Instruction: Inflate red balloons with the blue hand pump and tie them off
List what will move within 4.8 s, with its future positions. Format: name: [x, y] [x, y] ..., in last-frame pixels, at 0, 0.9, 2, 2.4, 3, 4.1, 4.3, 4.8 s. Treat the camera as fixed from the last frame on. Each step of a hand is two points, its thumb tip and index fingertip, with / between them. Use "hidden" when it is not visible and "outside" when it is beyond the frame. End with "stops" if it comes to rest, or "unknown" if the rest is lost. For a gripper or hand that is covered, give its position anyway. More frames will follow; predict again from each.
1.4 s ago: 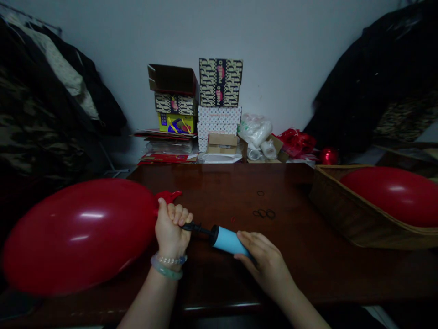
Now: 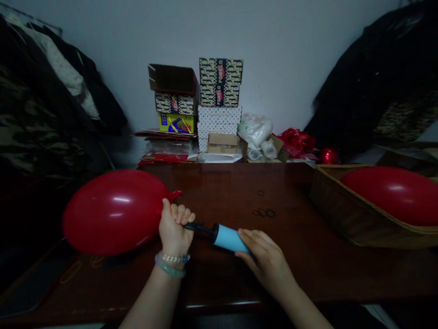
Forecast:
inflated red balloon: [116, 212] [138, 202] [139, 186] [169, 186] [208, 186] [171, 207] [165, 200] [148, 211]
blue hand pump: [230, 239] [222, 247] [287, 232] [289, 235] [294, 243] stops
left hand: [169, 197]/[173, 219] [174, 200]/[185, 216] [198, 212]/[200, 240] unknown
right hand: [242, 252]/[238, 232] [231, 264]/[226, 240] [296, 246]/[297, 233] [294, 247]/[299, 233] [222, 254]/[220, 251] [224, 268]/[225, 281] [217, 274]/[218, 289] [209, 269]/[214, 278]

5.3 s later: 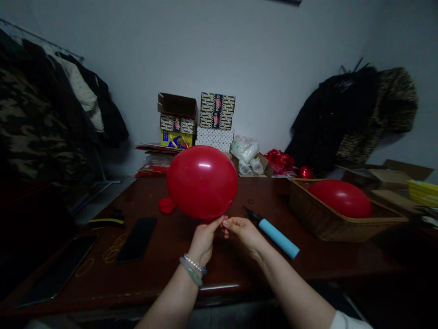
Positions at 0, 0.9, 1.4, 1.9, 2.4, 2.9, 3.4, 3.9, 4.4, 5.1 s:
inflated red balloon: [203, 182] [210, 198] [241, 256] [217, 270] [237, 264] [212, 302] [221, 306] [218, 306] [227, 221] [208, 174]
left hand: [224, 218]/[227, 220] [170, 213]/[168, 220] [192, 230]/[196, 244] unknown
right hand: [223, 221]/[225, 232] [267, 219]/[275, 193] [247, 290]/[241, 200] [247, 310]/[237, 239] [251, 277]/[249, 225] [252, 311]/[238, 231] [245, 313]/[229, 224] [242, 322]/[223, 238] [252, 217]/[252, 195] [234, 230]/[232, 227]

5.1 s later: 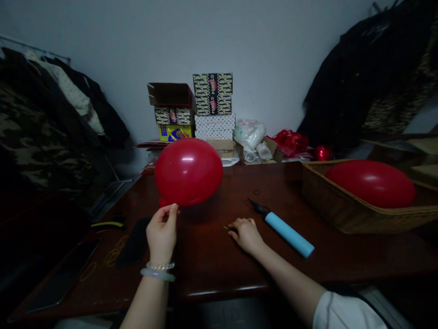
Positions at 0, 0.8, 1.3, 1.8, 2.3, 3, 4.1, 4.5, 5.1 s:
inflated red balloon: [189, 172] [189, 224] [190, 309] outside [210, 304] [214, 300] [215, 304] [211, 307] [215, 312]
yellow rubber band: [226, 228] [247, 226] [278, 257] [206, 242] [206, 227] [209, 230] [207, 234] [201, 231] [203, 227]
right hand: [230, 232]/[229, 228] [249, 225]/[249, 232] [282, 254]/[275, 261] [210, 240]/[208, 244] [213, 222]/[212, 228] [216, 227]/[213, 232] [209, 235]/[213, 241] [204, 231]/[195, 228] [199, 234]/[198, 229]

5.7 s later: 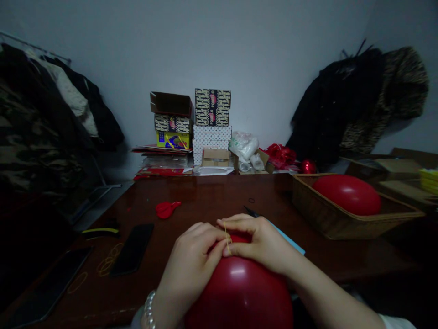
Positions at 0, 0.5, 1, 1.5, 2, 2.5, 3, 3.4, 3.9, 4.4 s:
inflated red balloon: [238, 291] [241, 294] [240, 296] [238, 290] [239, 298] [236, 289] [238, 285] [231, 284] [229, 280] [227, 283]
yellow rubber band: [227, 235] [228, 243] [229, 243] [231, 249] [229, 260] [222, 243] [229, 254] [214, 220] [218, 221] hidden
left hand: [224, 243]/[229, 246] [222, 244]/[231, 232] [212, 241]/[226, 235] [223, 249]/[235, 246] [219, 261]/[224, 266] [210, 249]/[216, 250] [234, 265]/[215, 280] [211, 219]/[215, 207] [211, 217]/[224, 214] [227, 234]/[230, 225]
right hand: [223, 256]/[216, 227] [227, 250]/[221, 247] [229, 251]/[226, 253] [229, 250]/[227, 257] [228, 264]/[227, 270] [240, 248]/[236, 247] [235, 235]/[231, 234] [231, 238]/[226, 235] [230, 234]/[226, 232] [226, 232]/[225, 238]

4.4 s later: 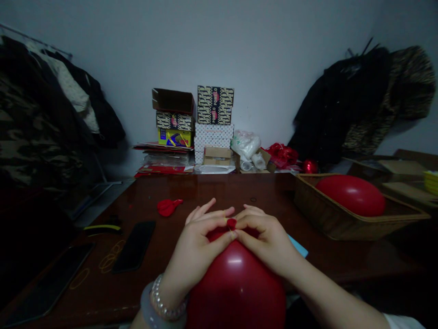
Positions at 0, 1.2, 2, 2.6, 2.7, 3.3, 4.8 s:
left hand: [235, 233]/[237, 223] [231, 234]/[236, 235] [222, 225]/[228, 222] [226, 230]/[231, 228] [226, 231]/[232, 229] [229, 227]/[232, 227] [222, 233]/[226, 232]
right hand: [233, 231]/[232, 236] [242, 230]/[239, 232] [247, 219]/[265, 231] [241, 206]/[234, 195] [239, 205]/[234, 195] [238, 216]/[233, 206] [232, 235]/[231, 235]

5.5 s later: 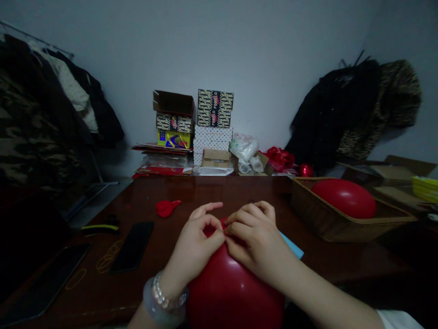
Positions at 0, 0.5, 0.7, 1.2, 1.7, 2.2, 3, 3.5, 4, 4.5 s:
inflated red balloon: [235, 283] [244, 262] [244, 264] [232, 271] [238, 257] [235, 272] [230, 270] [228, 275] [235, 272] [236, 269]
yellow rubber band: hidden [225, 229] [225, 229] [230, 228] [227, 226] [226, 229] [220, 222] [228, 222] [223, 217] [218, 214]
left hand: [219, 230]/[222, 237] [223, 228]/[224, 236] [217, 223]/[218, 233] [226, 231]/[225, 234] [220, 228]/[223, 230] [223, 229]/[222, 239] [212, 215]/[210, 224] [223, 225]/[220, 231] [222, 218]/[227, 219] [214, 212]/[214, 210]
right hand: [227, 237]/[227, 240] [231, 236]/[230, 238] [234, 234]/[233, 235] [235, 229]/[233, 231] [231, 228]/[230, 230] [232, 231]/[232, 234] [232, 232]/[227, 233] [233, 223]/[231, 224] [228, 224]/[227, 225] [228, 233]/[226, 217]

